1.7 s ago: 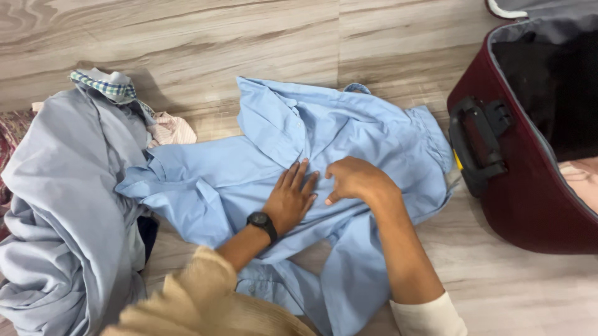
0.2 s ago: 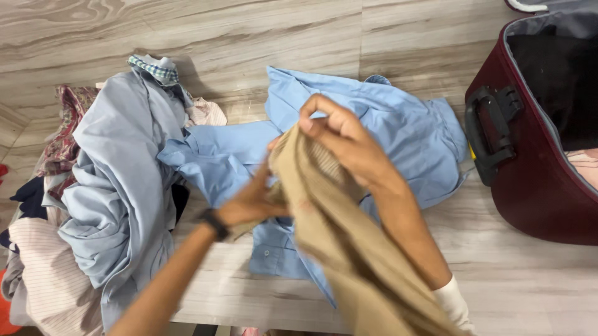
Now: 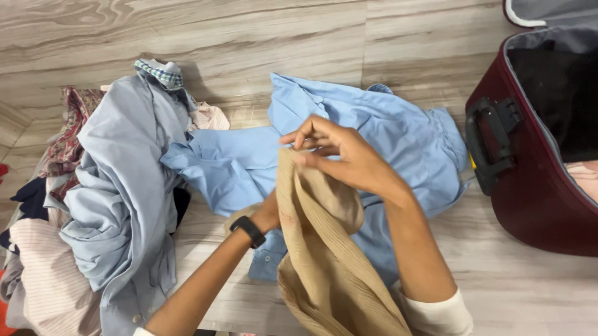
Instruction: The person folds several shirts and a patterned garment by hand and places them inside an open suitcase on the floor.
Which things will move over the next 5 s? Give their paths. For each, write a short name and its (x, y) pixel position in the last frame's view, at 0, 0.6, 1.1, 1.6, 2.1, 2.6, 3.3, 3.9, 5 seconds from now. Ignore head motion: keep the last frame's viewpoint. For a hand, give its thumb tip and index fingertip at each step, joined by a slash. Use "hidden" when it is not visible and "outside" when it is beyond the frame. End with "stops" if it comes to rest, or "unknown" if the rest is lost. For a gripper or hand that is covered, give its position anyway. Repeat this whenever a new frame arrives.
light blue button-up shirt: (346, 154) (346, 154) (346, 154) (346, 154) (331, 165) (316, 170) (287, 182) (353, 142) (321, 140)
beige ribbed cloth: (327, 252) (252, 297) outside hidden hidden hidden hidden hidden hidden
left hand: (301, 202)/(297, 168) (201, 244)/(205, 210) (153, 296)/(155, 270) (337, 203)/(337, 178) (453, 220)/(442, 168) (338, 158)/(343, 153) (263, 128)/(278, 132) (235, 45)/(240, 51) (305, 124)/(300, 137)
right hand: (300, 153)/(300, 145) (200, 253)/(186, 230) (163, 283)/(150, 262) (347, 154)/(349, 137) (440, 138)/(446, 125) (457, 153)/(432, 133) (326, 168)/(321, 156) (467, 83)/(457, 67) (362, 164)/(360, 158)

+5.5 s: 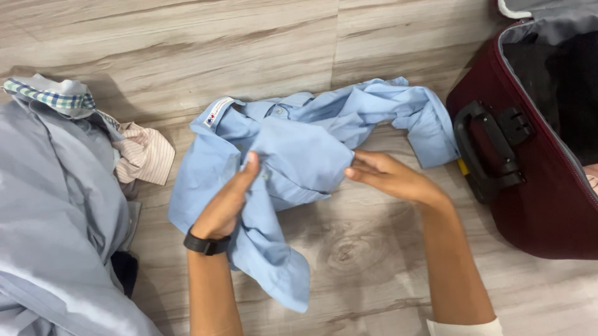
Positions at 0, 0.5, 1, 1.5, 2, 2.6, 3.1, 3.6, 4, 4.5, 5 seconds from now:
light blue button-up shirt: (285, 163) (305, 168) (315, 159) (302, 158) (291, 179) (330, 232) (321, 223) (323, 259) (318, 244) (312, 243) (313, 242)
left hand: (252, 157)/(262, 156) (299, 244)/(293, 170) (232, 186)/(191, 136) (323, 191)/(332, 141) (250, 208)/(259, 181) outside (318, 208)/(318, 186) (334, 208)/(327, 201) (276, 187)/(273, 171) (290, 196)/(294, 186) (289, 188)/(286, 184)
right hand: (347, 172)/(338, 162) (445, 105)/(426, 110) (476, 102)/(447, 99) (444, 125)/(434, 101) (363, 174)/(343, 142) (525, 197)/(488, 182) (372, 198)/(365, 177) (323, 182)/(317, 167) (342, 165)/(344, 153) (313, 193)/(295, 175) (306, 196)/(307, 186)

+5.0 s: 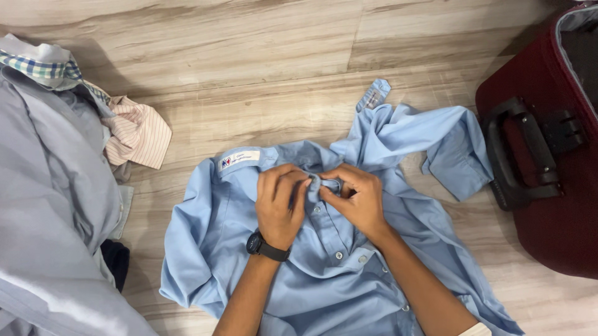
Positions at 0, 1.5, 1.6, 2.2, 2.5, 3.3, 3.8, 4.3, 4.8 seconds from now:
light blue button-up shirt: (327, 243) (329, 243) (329, 243) (329, 243) (321, 234) (316, 231) (317, 232) (317, 233) (317, 228)
left hand: (305, 181)/(304, 177) (301, 179)/(301, 178) (305, 180)/(305, 179) (305, 176)/(310, 178) (279, 164)/(277, 154) (309, 179)/(300, 173) (309, 177)/(307, 177) (308, 179)/(307, 180) (295, 171)/(291, 169)
right hand: (320, 190)/(323, 178) (313, 183)/(318, 171) (316, 183)/(321, 172) (321, 177)/(327, 169) (346, 154)/(357, 144) (314, 194)/(312, 174) (313, 187)/(318, 175) (318, 183)/(319, 175) (333, 167)/(339, 159)

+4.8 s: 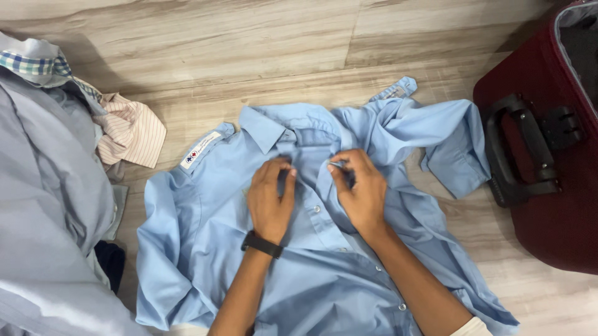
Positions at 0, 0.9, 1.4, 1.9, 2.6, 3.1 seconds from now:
light blue button-up shirt: (313, 229) (328, 213) (317, 223) (319, 224) (314, 216) (311, 214)
left hand: (290, 171)/(287, 169) (312, 146)/(300, 123) (312, 179)/(297, 155) (309, 184)/(308, 182) stops
right hand: (328, 167)/(335, 159) (327, 141)/(341, 114) (334, 172)/(338, 138) (326, 188)/(321, 171) (317, 192)/(319, 185) (317, 190)/(317, 185)

